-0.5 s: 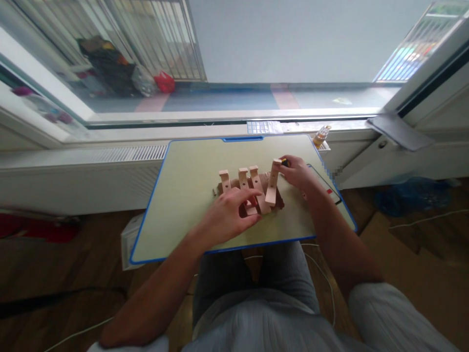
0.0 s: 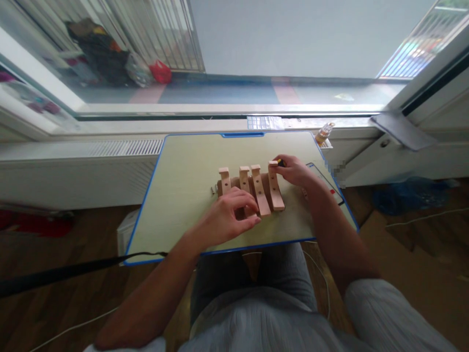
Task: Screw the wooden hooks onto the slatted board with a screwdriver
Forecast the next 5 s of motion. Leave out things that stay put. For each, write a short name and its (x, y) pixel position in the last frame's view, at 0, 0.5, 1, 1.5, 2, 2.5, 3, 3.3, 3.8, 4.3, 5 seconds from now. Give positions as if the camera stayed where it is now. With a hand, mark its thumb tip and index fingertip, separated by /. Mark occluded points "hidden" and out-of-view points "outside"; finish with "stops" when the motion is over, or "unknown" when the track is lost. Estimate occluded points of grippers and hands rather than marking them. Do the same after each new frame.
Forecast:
yellow and black screwdriver: (281, 162) (284, 167) (279, 166) (281, 165) (275, 182) (289, 175) (293, 176) (293, 176) (282, 168) (290, 165) (282, 183)
curved wooden hook: (275, 186) (278, 193) (273, 192) (275, 191) (274, 190) (274, 190) (274, 190) (274, 190) (274, 190) (274, 190) (275, 196)
small metal screw: hidden hidden hidden hidden hidden hidden (215, 189) (207, 177) (261, 167) (273, 165) (274, 174)
left hand: (259, 219)/(258, 216) (256, 221)/(255, 217) (255, 220)/(256, 215) (256, 220)/(256, 216) (218, 185)/(214, 179) (212, 193)/(212, 190) (215, 190)/(213, 192) (204, 181)/(204, 182) (257, 166)/(260, 166) (274, 163)/(272, 161) (273, 173)/(276, 173)
right hand: (267, 167)/(272, 169) (270, 171)/(273, 173) (267, 171)/(269, 172) (268, 169)/(268, 168) (262, 186)/(262, 183) (272, 179)/(274, 177) (276, 180)/(277, 181) (276, 179)/(277, 181) (267, 171)/(265, 170) (272, 165)/(272, 168) (272, 185)/(269, 177)

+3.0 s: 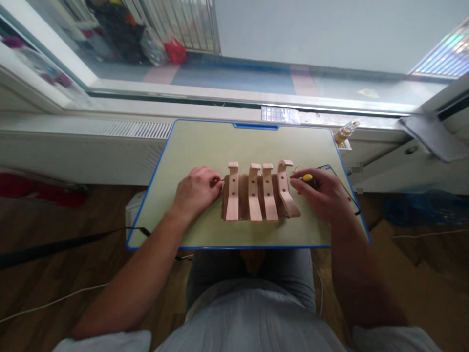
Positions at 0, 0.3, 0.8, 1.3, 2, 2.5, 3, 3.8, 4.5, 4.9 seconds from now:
yellow and black screwdriver: (310, 180) (309, 180) (299, 169) (308, 167) (294, 184) (295, 185) (294, 184) (294, 185) (323, 171) (316, 163)
small metal screw: (222, 182) (214, 169) (276, 166) (289, 164) (287, 174) (291, 177) hidden hidden hidden (286, 174)
left hand: (222, 184)/(220, 185) (211, 173)/(211, 174) (271, 165)/(275, 164) (290, 163)/(288, 160) (286, 173)/(289, 173) (291, 179)/(294, 178) (288, 179)/(286, 177) (287, 180)/(283, 181) stops
right hand: (290, 182)/(291, 182) (290, 181)/(290, 182) (281, 171)/(279, 169) (288, 166)/(287, 168) (283, 185)/(280, 176) (284, 186)/(282, 176) (286, 186)/(283, 176) (287, 187)/(282, 178) (314, 167)/(309, 174) (312, 155)/(314, 160)

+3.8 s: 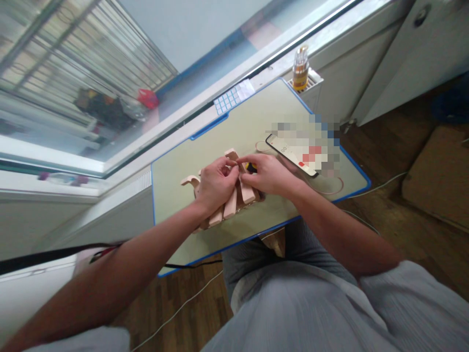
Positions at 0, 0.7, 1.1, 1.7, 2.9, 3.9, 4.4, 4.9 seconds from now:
yellow and black screwdriver: (250, 167) (251, 144) (235, 141) (226, 148) (222, 150) (227, 148) (216, 149) (215, 146)
left hand: (239, 167)/(239, 169) (238, 168)/(240, 170) (235, 169)/(239, 169) (233, 169)/(237, 169) (232, 168)/(239, 169) (217, 181)/(223, 174) (215, 170)/(224, 152) (222, 173)/(234, 152)
right hand: (241, 174)/(236, 167) (239, 146)/(241, 155) (223, 137)/(235, 138) (220, 149)/(225, 145) (229, 162)/(225, 156) (225, 156)/(229, 152) (211, 155)/(218, 149) (215, 152)/(218, 148)

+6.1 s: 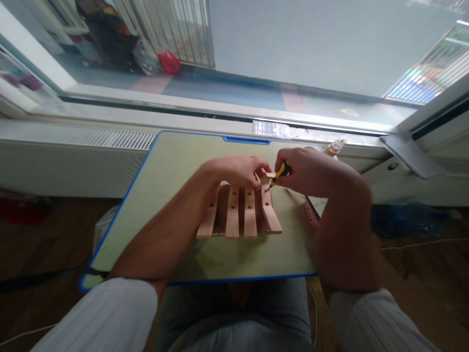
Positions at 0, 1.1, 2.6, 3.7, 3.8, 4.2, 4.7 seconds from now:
left hand: (253, 188)/(271, 176) (275, 186)/(278, 180) stops
right hand: (280, 179)/(279, 175) (275, 173)/(282, 170) (280, 170)/(297, 171) (279, 167)/(296, 172) (281, 171)/(287, 166) (290, 173)/(285, 173) (280, 168)/(295, 172)

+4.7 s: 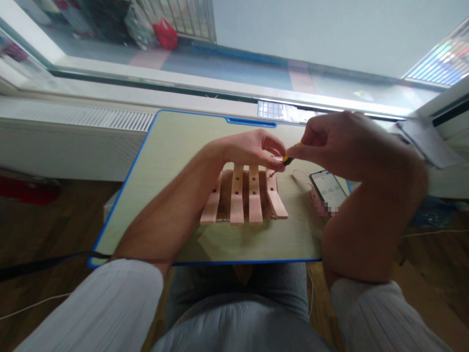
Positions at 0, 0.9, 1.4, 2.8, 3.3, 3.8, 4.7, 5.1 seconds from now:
right hand: (290, 151)/(306, 155) (298, 154)/(298, 155) (288, 153)/(300, 155) (295, 159)/(293, 150) (297, 158)/(300, 157) (290, 154)/(304, 156) (289, 151)/(303, 156) (299, 158)/(294, 157)

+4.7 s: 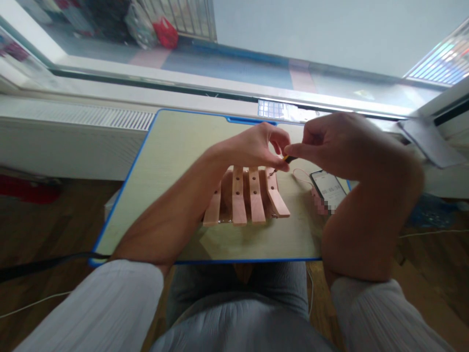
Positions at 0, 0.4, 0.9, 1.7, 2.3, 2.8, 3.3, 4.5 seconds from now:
right hand: (289, 150)/(304, 155) (300, 157)/(294, 156) (288, 150)/(298, 153) (294, 158)/(297, 157) (292, 154)/(304, 155) (293, 158)/(299, 156) (287, 156)/(298, 151) (298, 158)/(294, 157)

